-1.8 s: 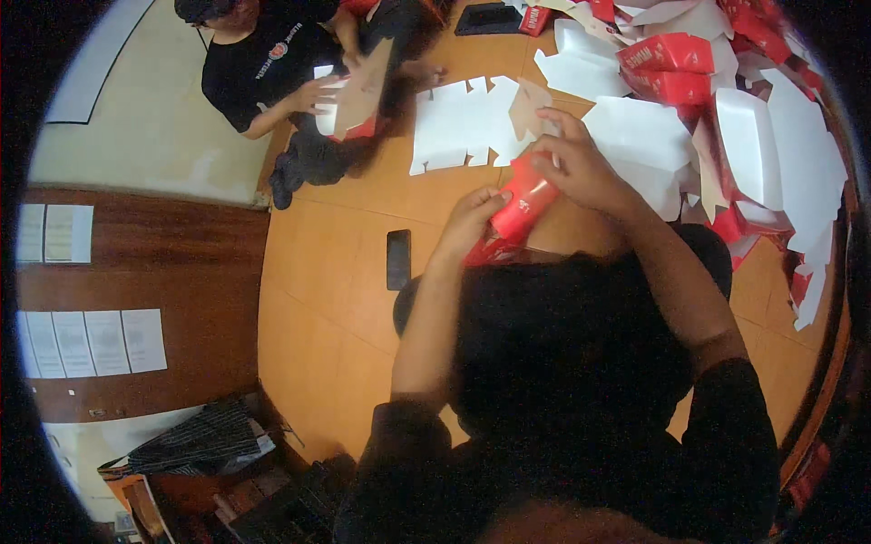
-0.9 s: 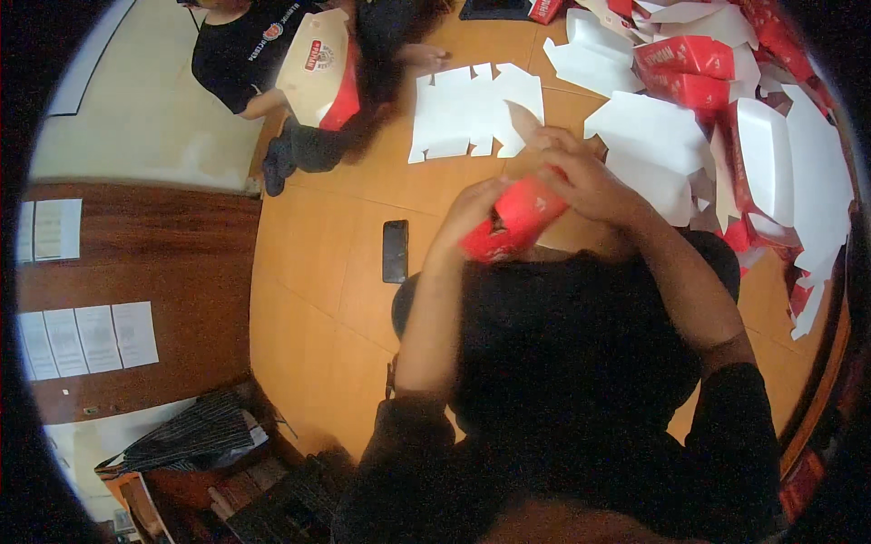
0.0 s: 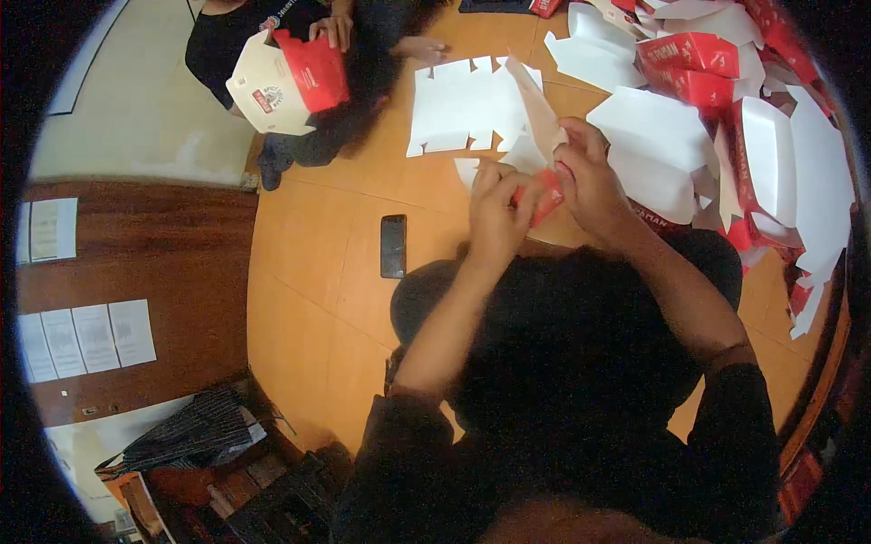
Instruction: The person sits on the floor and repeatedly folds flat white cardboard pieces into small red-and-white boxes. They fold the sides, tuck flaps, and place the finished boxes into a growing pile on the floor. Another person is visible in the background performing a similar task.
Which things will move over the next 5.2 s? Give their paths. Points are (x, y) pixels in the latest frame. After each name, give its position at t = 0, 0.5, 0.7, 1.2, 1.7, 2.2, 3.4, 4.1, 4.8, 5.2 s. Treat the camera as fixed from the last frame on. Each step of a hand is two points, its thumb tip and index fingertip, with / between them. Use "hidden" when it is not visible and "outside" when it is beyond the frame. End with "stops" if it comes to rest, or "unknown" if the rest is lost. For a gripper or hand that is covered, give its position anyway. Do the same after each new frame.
red-and-white cardboard food box: (533, 180) (527, 173) (504, 154) (511, 220) (516, 215) (521, 230) (531, 172) (538, 138) (573, 237) (604, 382)
left hand: (533, 188)/(526, 181) (538, 184)/(529, 194) (487, 150)/(505, 160) (534, 281)/(529, 232) (481, 217)/(483, 220) (510, 223)/(515, 226) (513, 190)/(505, 184) (510, 178)/(501, 163) (489, 276)/(497, 270) (534, 396)/(543, 366)
right hand: (558, 163)/(558, 159) (541, 167)/(539, 151) (523, 196)/(534, 139) (555, 195)/(540, 183) (540, 184)/(535, 178) (529, 204)/(533, 197) (549, 184)/(557, 179) (541, 175)/(546, 178) (625, 232)/(623, 191) (624, 351)/(602, 321)

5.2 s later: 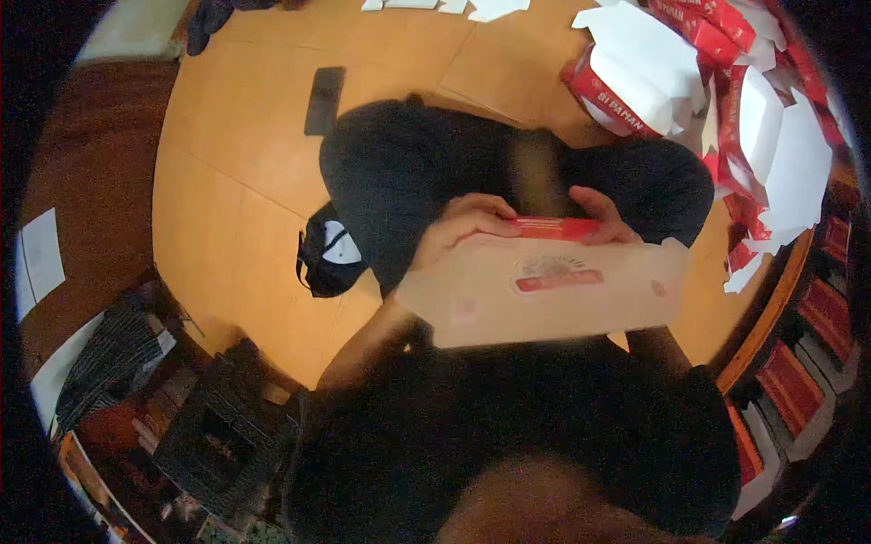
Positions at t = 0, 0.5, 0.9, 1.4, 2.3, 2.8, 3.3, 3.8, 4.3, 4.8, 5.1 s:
red-and-white cardboard food box: (544, 275) (530, 245) (535, 250) (541, 212) hidden hidden hidden hidden hidden hidden hidden
red-and-white cardboard food box: outside outside outside outside outside outside outside outside (407, 71) (380, 79) (378, 79)
left hand: (498, 263)/(509, 229) (464, 222)/(461, 208) (463, 228)/(457, 217) (463, 208)/(467, 188) (448, 104)/(457, 97) (474, 91)/(483, 93) (475, 90)/(481, 91) (454, 82)/(462, 83) (381, 47)/(350, 30) (374, 105)/(385, 107) (385, 114)/(401, 120)
right hand: (597, 231)/(571, 196) (599, 236)/(589, 230) (607, 242)/(595, 238) (588, 226)/(592, 201) (614, 103)/(618, 88) (459, 26)/(442, 13) (463, 19)/(445, 8) outside (451, 89)/(451, 84) (493, 47)/(492, 27) (447, 69)/(439, 51)

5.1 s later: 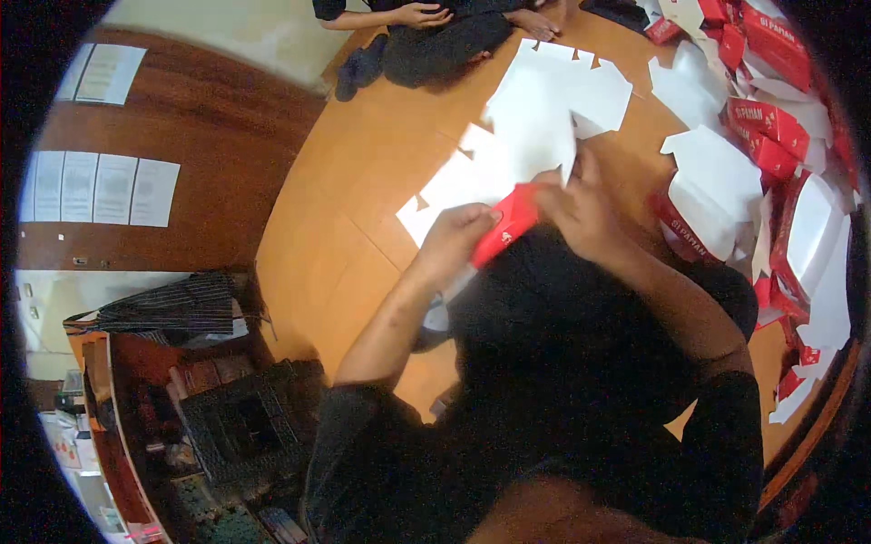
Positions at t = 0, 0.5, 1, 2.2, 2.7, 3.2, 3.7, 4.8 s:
red-and-white cardboard food box: (497, 184) (483, 184) (483, 192) (536, 173) (535, 135) (493, 214) (487, 195) (485, 198)
left hand: (496, 216)/(507, 223) (514, 219)/(528, 225) (515, 216)/(530, 225) (545, 213)/(537, 195) (546, 142)/(550, 135) (510, 301)/(532, 246) (492, 224)/(485, 231) (523, 233)/(526, 244)
right hand: (546, 191)/(543, 174) (545, 206)/(544, 198) (546, 218)/(545, 202) (575, 191)/(578, 186) (550, 240)/(594, 152) (559, 183)/(541, 175) (558, 201)/(560, 195) (548, 218)/(551, 210)

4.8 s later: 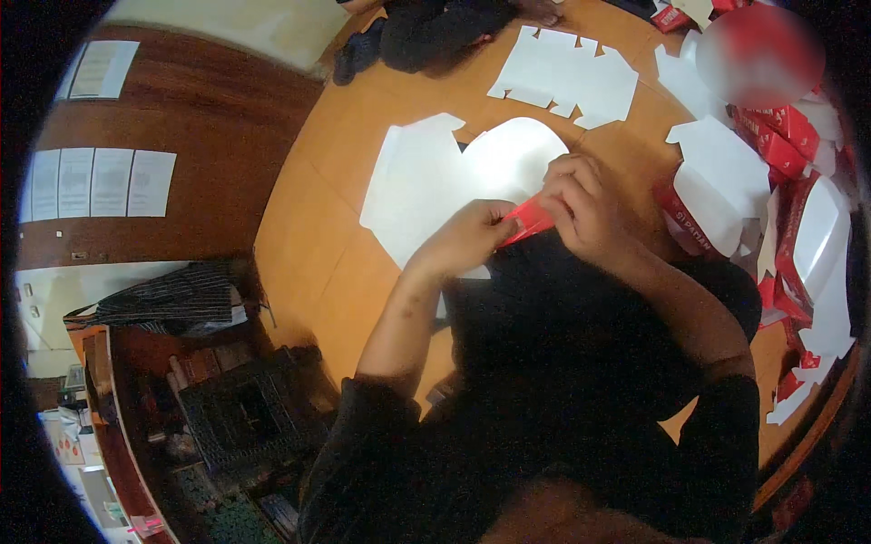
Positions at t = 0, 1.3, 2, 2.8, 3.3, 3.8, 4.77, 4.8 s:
red-and-white cardboard food box: (479, 188) (530, 177) (515, 157) (574, 322) (569, 327) (572, 347) (609, 274) (610, 273)
left hand: (518, 225)/(522, 235) (495, 183)/(485, 185) (491, 187)/(453, 162) (515, 290)/(537, 305) (534, 292)/(543, 287) (532, 308)/(538, 301) (544, 235)/(561, 244) (542, 231)/(559, 240)
right hand: (544, 209)/(547, 201) (558, 210)/(557, 201) (540, 253)/(530, 235) (646, 329)/(644, 305) (669, 318)/(657, 306) (658, 330)/(648, 325) (671, 324)/(662, 292) (671, 319)/(663, 288)

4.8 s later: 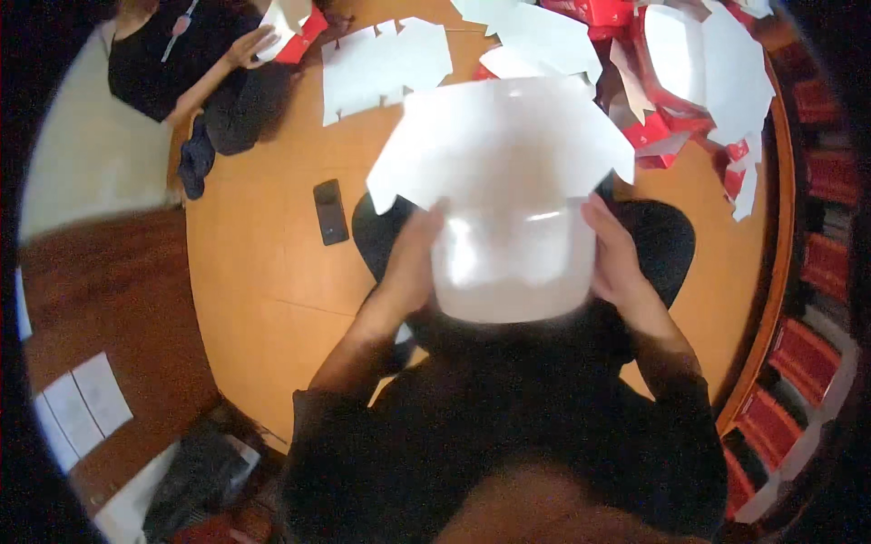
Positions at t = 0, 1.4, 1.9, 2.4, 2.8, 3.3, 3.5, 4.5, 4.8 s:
red-and-white cardboard food box: (510, 201) (438, 133) (433, 150) (433, 150) (433, 150) (433, 150) (433, 150) (444, 115) (413, 125)
red-and-white cardboard food box: hidden (539, 61) (461, 62) (505, 175) (530, 316) (523, 305) (524, 306) (494, 61) (471, 110)
left hand: (436, 207)/(455, 204) (428, 168)/(425, 164) (398, 121)/(404, 121) (447, 237)/(425, 182) (484, 336)/(487, 295) (463, 306)/(466, 296) (460, 304)/(471, 299) (455, 172)/(454, 163) (448, 180)/(455, 166)
right hand: (588, 203)/(566, 183) (542, 96)/(548, 90) (514, 127)/(507, 121) (569, 185)/(577, 136) (595, 284)/(573, 268) (590, 287)/(577, 280) (587, 288)/(580, 277) (495, 76)/(497, 70) (477, 90)/(485, 82)

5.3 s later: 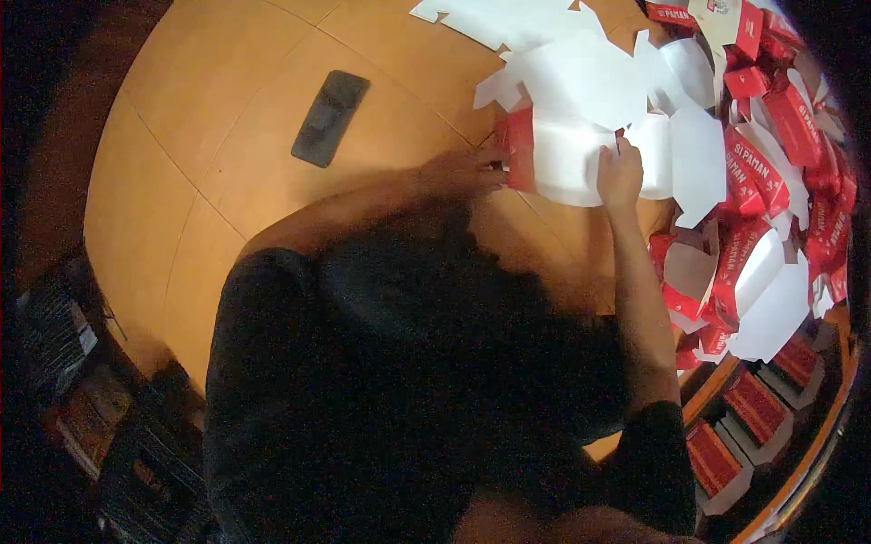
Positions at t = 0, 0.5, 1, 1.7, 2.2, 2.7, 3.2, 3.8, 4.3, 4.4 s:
red-and-white cardboard food box: (508, 122) (500, 129) (506, 130) (508, 130) (510, 126) (516, 170) (537, 131) (545, 128) (505, 159) (502, 159)
red-and-white cardboard food box: (572, 136) (568, 134) (576, 129) (569, 129) (572, 128) (570, 138) (549, 126) (553, 123) (484, 137) (481, 136)
left hand: (492, 187)/(506, 179) (488, 184)/(499, 181) (507, 187)/(511, 176) (502, 188)/(518, 184) (499, 164)/(518, 149) (495, 164)/(510, 153) (492, 113)/(486, 103) (506, 96)/(491, 91) (442, 88)/(432, 85) (433, 87)/(423, 82)
right hand: (606, 148)/(617, 138) (602, 139)/(614, 133) (609, 135)/(619, 134) (522, 187)/(528, 187) (521, 144)/(528, 153) (517, 145)/(525, 157) (606, 154)/(601, 155) (604, 147)/(601, 141) (538, 172)/(541, 172) (534, 171)/(541, 168)

